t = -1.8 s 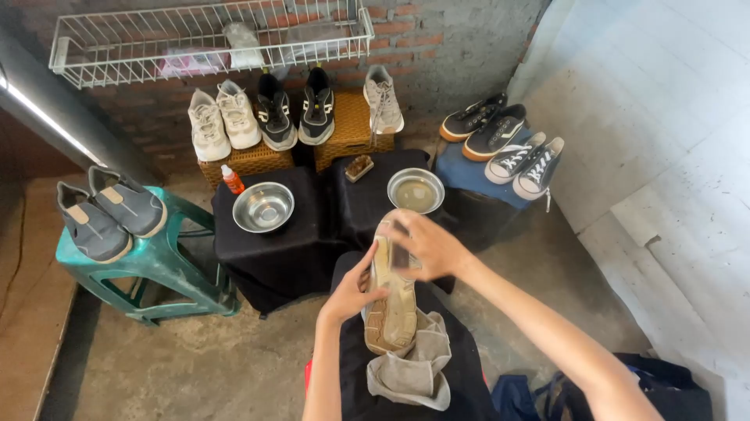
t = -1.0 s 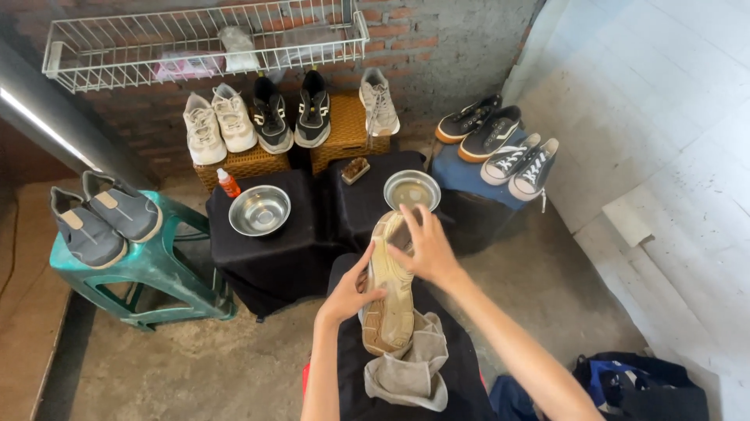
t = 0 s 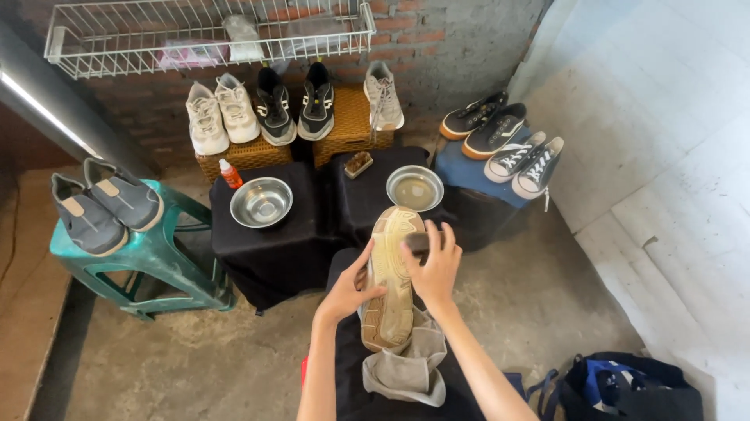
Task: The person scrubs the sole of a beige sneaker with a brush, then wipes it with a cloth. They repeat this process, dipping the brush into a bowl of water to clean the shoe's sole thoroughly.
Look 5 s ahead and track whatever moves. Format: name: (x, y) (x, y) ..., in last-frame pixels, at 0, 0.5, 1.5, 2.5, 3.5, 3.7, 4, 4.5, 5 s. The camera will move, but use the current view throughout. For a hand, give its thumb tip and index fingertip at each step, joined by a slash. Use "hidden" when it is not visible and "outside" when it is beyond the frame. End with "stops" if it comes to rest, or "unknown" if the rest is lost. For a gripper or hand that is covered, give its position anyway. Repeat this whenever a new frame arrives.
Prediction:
dark scrubbing brush: (420, 242) (391, 268) (401, 260) (405, 245) (427, 214) (397, 267) (405, 238) (395, 240) (414, 207)
left hand: (393, 293)/(376, 239) (387, 295)/(377, 239) (385, 293)/(367, 238) (388, 292)/(371, 238) (379, 260)/(377, 228) (377, 261)/(372, 228) (379, 260)/(375, 225) (377, 268)/(367, 229) (381, 267)/(368, 227)
right hand: (400, 247)/(427, 223) (371, 269)/(390, 249) (384, 263)/(404, 241) (385, 255)/(406, 219) (410, 223)/(430, 196) (382, 295)/(376, 252) (383, 252)/(395, 221) (372, 266)/(371, 222) (396, 220)/(410, 191)

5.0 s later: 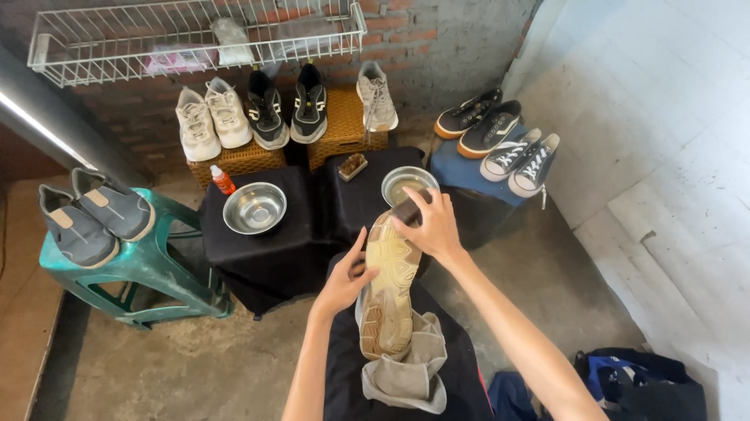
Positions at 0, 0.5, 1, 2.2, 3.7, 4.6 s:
dark scrubbing brush: (410, 208) (378, 234) (387, 213) (412, 199) (412, 274) (428, 220)
right hand: (391, 222)/(405, 192) (363, 258)/(366, 215) (370, 231)/(377, 198) (392, 205)/(408, 194) (391, 291)/(407, 258) (411, 233)/(428, 210)

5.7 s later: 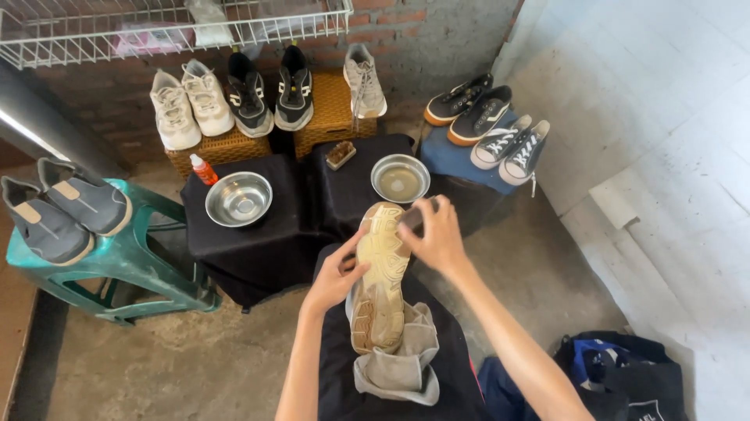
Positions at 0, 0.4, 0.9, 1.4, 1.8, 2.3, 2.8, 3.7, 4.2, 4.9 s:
dark scrubbing brush: (415, 216) (405, 230) (404, 230) (415, 234) (408, 251) (414, 243) (414, 237) (407, 239) (409, 232) (386, 245)
right hand: (400, 229)/(415, 207) (389, 245)/(401, 217) (385, 249)/(396, 216) (396, 244)/(415, 221) (387, 263)/(405, 237) (396, 261)/(409, 231) (396, 258)/(406, 227) (390, 259)/(398, 227) (389, 244)/(405, 219) (368, 268)/(379, 233)

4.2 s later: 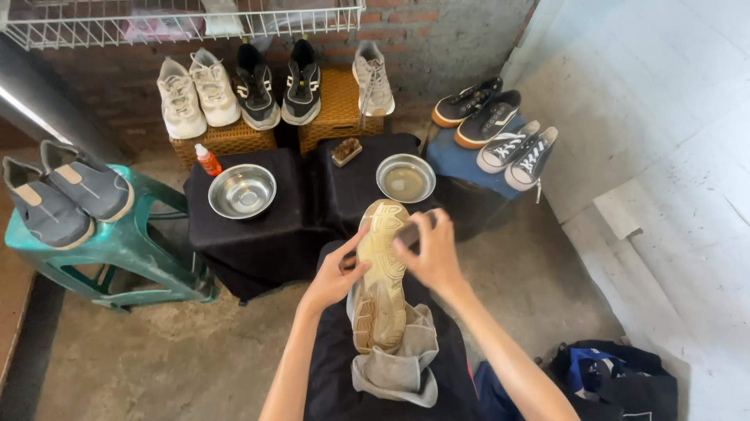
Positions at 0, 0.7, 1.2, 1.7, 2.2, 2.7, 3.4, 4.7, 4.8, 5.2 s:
dark scrubbing brush: (412, 233) (389, 246) (417, 214) (377, 245) (408, 199) (379, 226) (383, 209) (407, 191) (392, 199) (387, 199)
right hand: (392, 245)/(409, 220) (371, 267)/(383, 233) (400, 221)/(419, 204) (361, 268)/(368, 229) (389, 208)/(407, 188) (359, 243)/(373, 213) (367, 219)/(382, 192) (392, 198)/(408, 183) (376, 207)/(392, 187) (371, 208)/(382, 185)

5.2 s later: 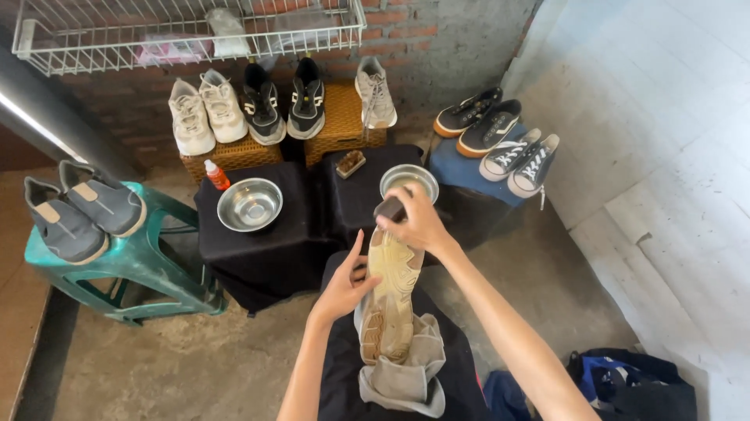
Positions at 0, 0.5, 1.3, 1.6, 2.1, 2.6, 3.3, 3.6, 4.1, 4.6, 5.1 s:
dark scrubbing brush: (390, 209) (375, 236) (393, 255) (401, 251) (391, 296) (398, 280) (382, 270) (380, 261) (392, 225) (411, 202) (386, 215)
left hand: (377, 280)/(359, 233) (378, 277)/(361, 233) (374, 278)/(363, 231) (375, 277)/(360, 233) (374, 270)/(368, 233) (378, 274)/(374, 236) (370, 290)/(367, 235) stops
right hand: (374, 218)/(385, 196) (362, 263)/(362, 224) (372, 284)/(378, 245) (381, 261)/(398, 234) (368, 313)/(382, 276) (380, 304)/(383, 265) (370, 301)/(361, 258) (362, 287)/(367, 243) (376, 238)/(390, 206) (395, 210)/(414, 195) (370, 231)/(385, 204)

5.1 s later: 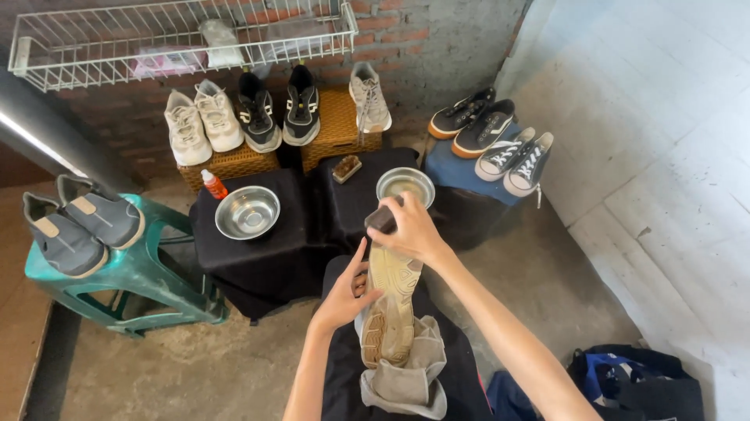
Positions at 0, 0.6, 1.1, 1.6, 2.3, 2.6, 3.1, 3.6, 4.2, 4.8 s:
beige sneaker with tan sole: (390, 292) (385, 289) (368, 280) (361, 278) (375, 280) (373, 285) (383, 293) stops
dark scrubbing brush: (382, 218) (429, 220) (366, 191) (363, 204) stops
gray cloth: (407, 377) (407, 377) (407, 377) (407, 377) (419, 358) (406, 297) (377, 278) (378, 318) (380, 298) (394, 274)
left hand: (380, 293)/(362, 240) (371, 298)/(350, 245) (350, 295)/(321, 250) (342, 285)/(311, 246) (360, 277)/(334, 237) (367, 288)/(337, 240) (346, 253)/(352, 237) (362, 243)/(360, 225) (356, 244)/(351, 226) (370, 255)/(353, 229)
right hand: (367, 234)/(381, 207) (416, 223)/(425, 214) (359, 208)/(360, 179) (372, 205)/(382, 186) (382, 387)/(377, 386) (386, 252)/(395, 236) (359, 262)/(365, 241) (364, 312)/(361, 294) (361, 276)/(365, 255) (385, 266)/(386, 247)

